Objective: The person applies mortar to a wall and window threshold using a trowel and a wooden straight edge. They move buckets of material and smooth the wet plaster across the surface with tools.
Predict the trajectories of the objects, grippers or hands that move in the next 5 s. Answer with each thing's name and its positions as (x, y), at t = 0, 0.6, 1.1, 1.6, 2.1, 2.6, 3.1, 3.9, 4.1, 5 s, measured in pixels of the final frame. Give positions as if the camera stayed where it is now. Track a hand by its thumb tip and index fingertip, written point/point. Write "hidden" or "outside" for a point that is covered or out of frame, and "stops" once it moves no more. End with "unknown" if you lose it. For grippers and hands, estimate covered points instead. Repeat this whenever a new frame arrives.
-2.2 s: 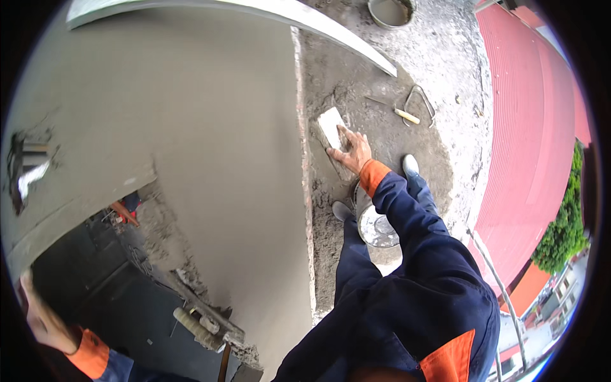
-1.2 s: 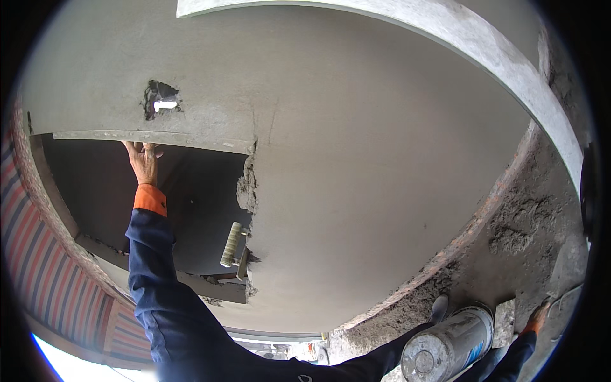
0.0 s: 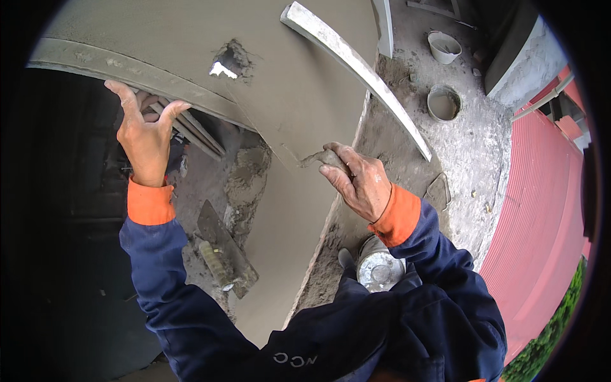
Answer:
pointed trowel with wooden handle: (282, 148) (272, 143) (274, 141) (277, 142) (288, 144) (308, 160) (285, 150) (291, 148) (288, 151) (312, 146)
short straight edge: (148, 76) (153, 80) (158, 83) (168, 89) (180, 95) (184, 96) (175, 94) (177, 96) (176, 96) (191, 100)
left hand: (188, 100)/(112, 77) (190, 101)/(116, 79) (190, 103)/(118, 79) (191, 104)/(121, 81) (194, 105)/(124, 84) stops
right hand: (328, 170)/(334, 148) (319, 161)/(322, 138) (320, 158)/(325, 143) (319, 155)/(323, 134) (323, 156)/(329, 141) (342, 173)/(347, 157) (325, 161)/(332, 149) (331, 164)/(337, 153) (327, 162)/(333, 148) (344, 157)/(350, 149)

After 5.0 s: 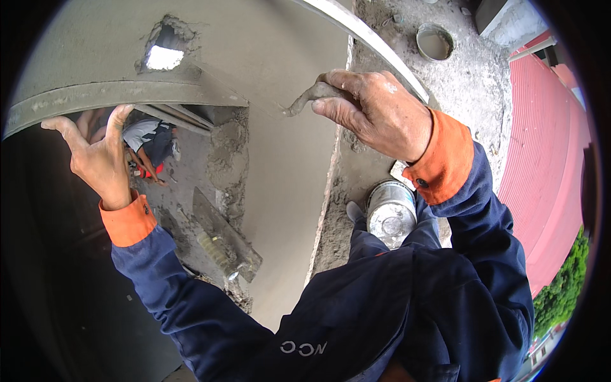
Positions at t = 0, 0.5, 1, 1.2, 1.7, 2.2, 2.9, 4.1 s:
pointed trowel with wooden handle: (267, 101) (245, 107) (254, 107) (247, 105) (258, 101) (221, 106) (283, 99) (275, 97)
short straight edge: (119, 93) (118, 92) (113, 93) (111, 93) (107, 93) (100, 93) (116, 92) (137, 97)
right hand: (321, 108)/(329, 95) (293, 108)/(304, 90) (314, 109)/(330, 105) (296, 106)/(311, 90) (315, 98)/(337, 92) (272, 105)/(291, 77) (350, 105)/(362, 99) (286, 123)/(295, 118)

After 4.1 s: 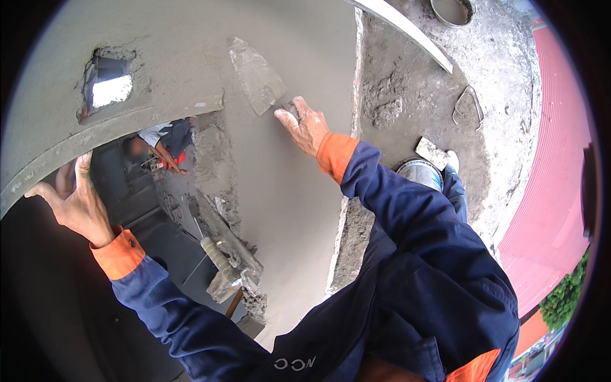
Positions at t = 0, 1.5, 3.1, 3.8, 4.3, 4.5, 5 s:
pointed trowel with wooden handle: (264, 86) (436, 115) (508, 208) (478, 150) (453, 117) (453, 117) (451, 137)
short straight edge: (103, 131) (41, 170) (364, 59) (368, 61) (376, 63) stops
left hand: (82, 149)/(37, 173) (61, 153)/(37, 171) (398, 60)/(376, 55) (386, 66)/(368, 69) (383, 207)/(382, 208) (398, 211)/(394, 211) (237, 302)/(230, 300)
right hand: (278, 116)/(292, 106) (442, 154)/(439, 137) (506, 225)/(507, 232) (486, 167)/(493, 173) (462, 140)/(468, 138) (461, 140)/(464, 134) (459, 161)/(467, 165)

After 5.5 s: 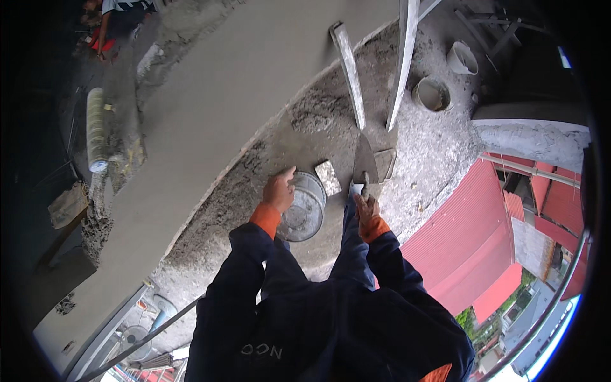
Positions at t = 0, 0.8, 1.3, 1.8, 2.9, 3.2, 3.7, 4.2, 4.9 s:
pointed trowel with wooden handle: (365, 167) (370, 183) (365, 177) (360, 177) (407, 166) (416, 180) (410, 182) (414, 177) (412, 168)
rectangular plastering float: (327, 179) (324, 179) (322, 159) (290, 145) (317, 38) outside outside outside hidden
left hand: (292, 186)/(293, 178) (334, 187)/(336, 184) (322, 167)/(328, 154) (302, 150)/(283, 147) (339, 88)/(288, 30) outside outside outside unknown
right hand: (354, 198)/(356, 200) (362, 196)/(361, 204) (360, 190)/(361, 199) (356, 192)/(357, 201) (395, 199)/(397, 205) (401, 206)/(400, 213) (397, 206)/(397, 213) (400, 201)/(400, 205) (396, 194)/(402, 193)

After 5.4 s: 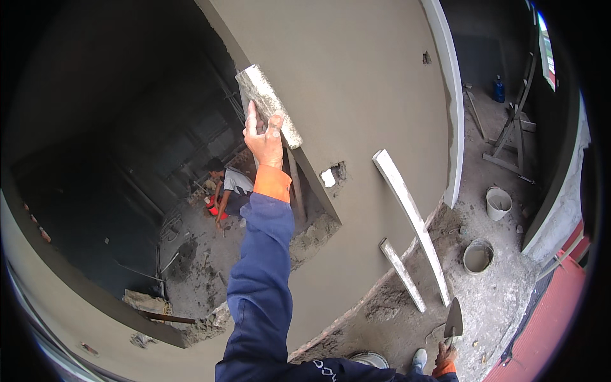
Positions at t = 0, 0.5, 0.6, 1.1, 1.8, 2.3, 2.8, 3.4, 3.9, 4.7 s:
pointed trowel with wooden handle: (453, 324) (452, 324) (450, 321) (482, 302) (479, 268) (479, 260) (478, 252) (473, 256) (487, 267) (469, 270)
rectangular plastering float: (269, 106) (234, 59) (235, 55) (196, 46) outside outside outside (239, 89) (276, 155) (424, 305)
left hand: (277, 118)/(253, 107) (237, 61)/(219, 56) (238, 55)/(220, 51) (203, 40)/(193, 44) outside outside outside (239, 73)/(229, 71) (289, 155)/(268, 149) (444, 294)/(416, 287)
right hand: (442, 343)/(445, 347) (440, 339)/(443, 340) (440, 338)/(444, 338) (474, 327)/(476, 323) (469, 301)/(474, 297) (465, 288)/(470, 278) (465, 276)/(471, 275) (470, 272)/(471, 281) (483, 283)/(484, 291) (460, 311)/(466, 306)

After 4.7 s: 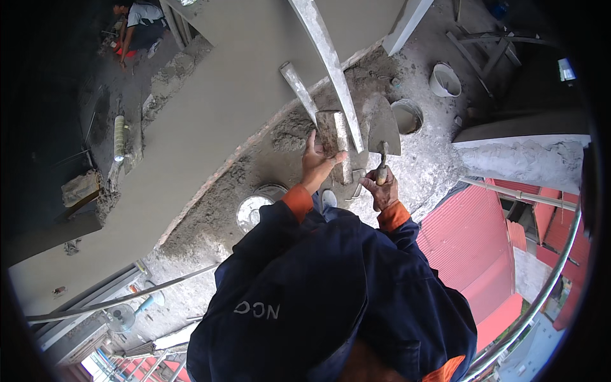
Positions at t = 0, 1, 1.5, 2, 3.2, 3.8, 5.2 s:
pointed trowel with wooden handle: (384, 137) (343, 176) (317, 194) (322, 172) (360, 199) (408, 218) (441, 66)
rectangular plastering float: (334, 145) (360, 185) stops
large grey bucket with blue label: (260, 210) (260, 210) (264, 213) (287, 199) (323, 184) stops
left hand: (343, 154)/(313, 132) (270, 239)/(263, 239) (238, 229)/(240, 231) (271, 203)/(264, 206) (239, 256)/(232, 253) (274, 233)/(267, 227) (369, 235)/(361, 238)
right hand: (361, 181)/(371, 177) (353, 193)/(356, 186) (316, 203)/(320, 200) (318, 191)/(324, 187) (362, 227)/(362, 218) (399, 244)/(400, 239) (433, 74)/(436, 78)

